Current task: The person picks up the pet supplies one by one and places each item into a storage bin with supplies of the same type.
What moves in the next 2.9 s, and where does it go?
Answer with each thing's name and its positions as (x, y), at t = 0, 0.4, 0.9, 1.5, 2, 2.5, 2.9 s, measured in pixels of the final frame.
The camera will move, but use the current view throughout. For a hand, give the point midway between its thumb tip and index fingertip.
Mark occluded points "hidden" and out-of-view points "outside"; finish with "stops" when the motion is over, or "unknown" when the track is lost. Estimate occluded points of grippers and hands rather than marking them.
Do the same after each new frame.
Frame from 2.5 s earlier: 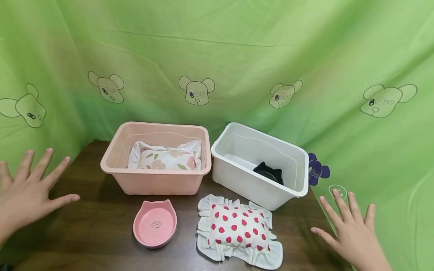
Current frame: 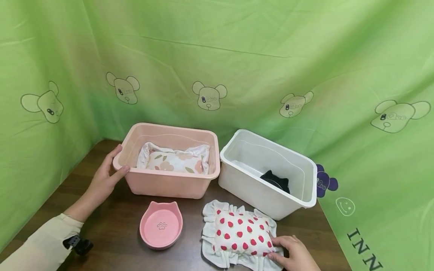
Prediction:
white ruffled pillow with red strawberry print: (243, 233) (242, 231) (243, 227) (247, 217) (253, 204) (255, 188) (246, 167)
right hand: (280, 250) (282, 242) (285, 235) (291, 228) (304, 216) (309, 197) (299, 173)

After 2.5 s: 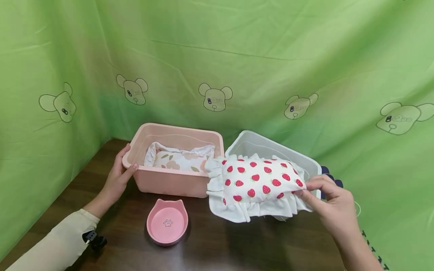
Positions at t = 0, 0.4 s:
white ruffled pillow with red strawberry print: (258, 181) (249, 161)
right hand: (311, 191) (302, 167)

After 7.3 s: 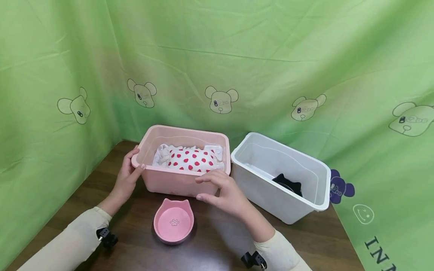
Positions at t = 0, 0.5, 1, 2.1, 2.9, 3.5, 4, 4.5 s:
pink cat-eared pet bowl: (174, 222) (174, 222) (174, 222) (174, 222) (174, 223) (178, 222) (188, 219) (200, 217)
right hand: (208, 189) (205, 199) (204, 201) (196, 204) (197, 204) (199, 202) (207, 197) (216, 195)

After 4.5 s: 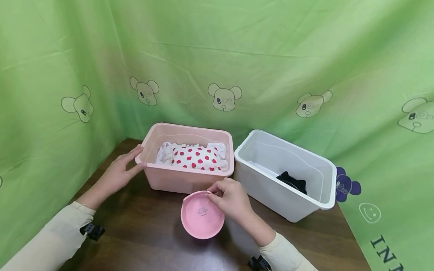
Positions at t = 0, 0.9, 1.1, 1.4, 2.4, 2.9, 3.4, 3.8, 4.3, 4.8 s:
pink cat-eared pet bowl: (203, 215) (227, 200) (237, 191) (246, 184) (272, 150) (272, 148) (271, 150) (269, 157) (269, 163) (268, 167)
right hand: (219, 194) (242, 179) (251, 173) (262, 165) (290, 132) (288, 132) (287, 135) (284, 142) (282, 150) (280, 154)

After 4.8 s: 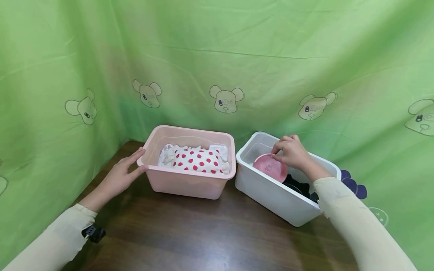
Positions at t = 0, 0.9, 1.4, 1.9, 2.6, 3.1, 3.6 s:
right hand: (282, 156) (280, 161) (285, 158) (285, 157) (285, 151) (289, 141) (295, 131)

